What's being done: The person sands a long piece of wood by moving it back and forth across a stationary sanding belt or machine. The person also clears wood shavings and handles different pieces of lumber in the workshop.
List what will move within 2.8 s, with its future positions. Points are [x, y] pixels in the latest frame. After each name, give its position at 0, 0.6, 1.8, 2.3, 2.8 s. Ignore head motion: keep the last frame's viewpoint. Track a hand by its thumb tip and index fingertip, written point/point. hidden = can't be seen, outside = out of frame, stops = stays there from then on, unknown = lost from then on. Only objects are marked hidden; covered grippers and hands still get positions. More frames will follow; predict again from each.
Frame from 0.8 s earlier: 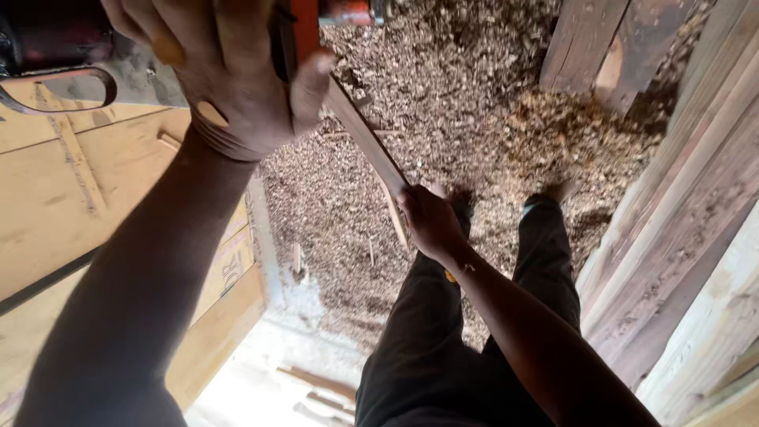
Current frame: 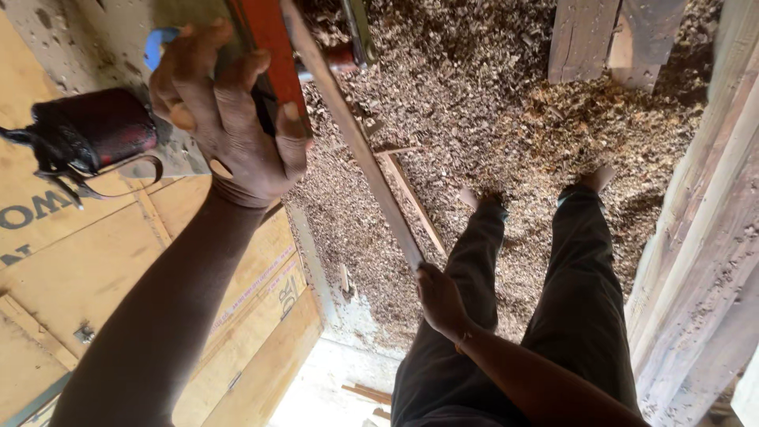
long thin wooden strip: [353, 136] [338, 158] [366, 146] [394, 173] [418, 196]
left hand: [291, 103]/[262, 51] [288, 107]/[263, 57] [283, 113]/[249, 62] [283, 108]/[231, 59] [272, 108]/[239, 70]
right hand: [419, 270]/[418, 271] [374, 196]/[373, 211] [392, 254]/[387, 268] unknown

